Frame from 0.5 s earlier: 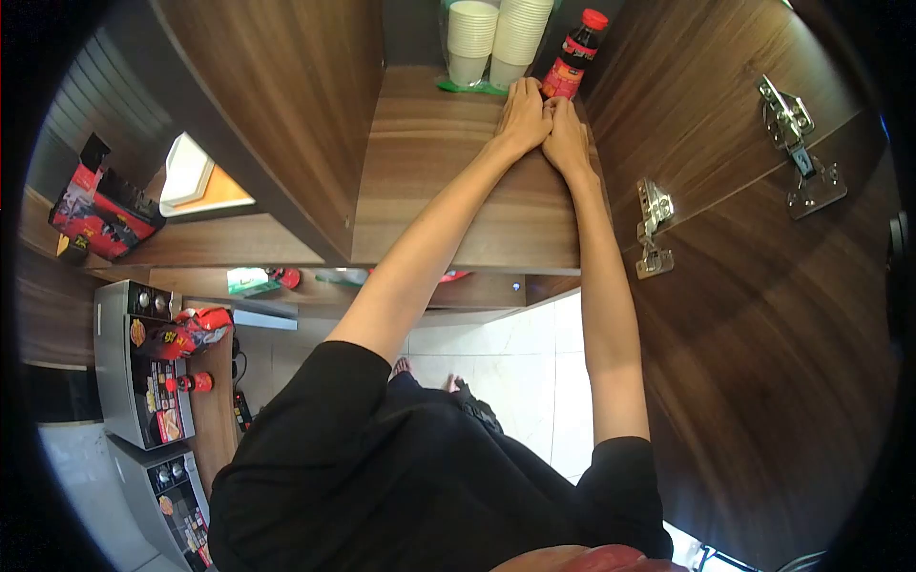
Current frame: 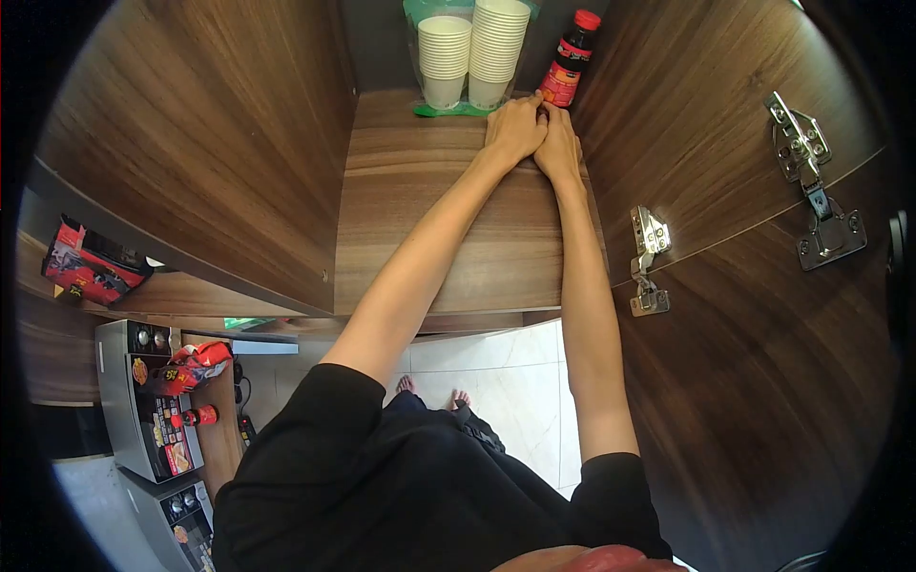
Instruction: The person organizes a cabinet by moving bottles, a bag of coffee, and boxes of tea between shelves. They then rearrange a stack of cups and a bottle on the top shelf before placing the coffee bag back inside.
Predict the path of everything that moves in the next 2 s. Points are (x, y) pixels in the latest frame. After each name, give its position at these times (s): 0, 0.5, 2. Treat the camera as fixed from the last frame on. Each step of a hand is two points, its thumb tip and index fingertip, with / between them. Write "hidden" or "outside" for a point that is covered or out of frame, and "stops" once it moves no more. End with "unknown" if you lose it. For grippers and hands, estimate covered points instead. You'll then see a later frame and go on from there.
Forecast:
dark bottle with red cap and red label: (568, 63) (561, 82) hidden
red coffee bag: (444, 311) (444, 311) (454, 360)
left hand: (542, 115)/(538, 92) (522, 151)/(516, 124) (429, 351)/(431, 345)
right hand: (539, 118)/(545, 102) (522, 138)/(524, 120) (502, 382)/(515, 364)

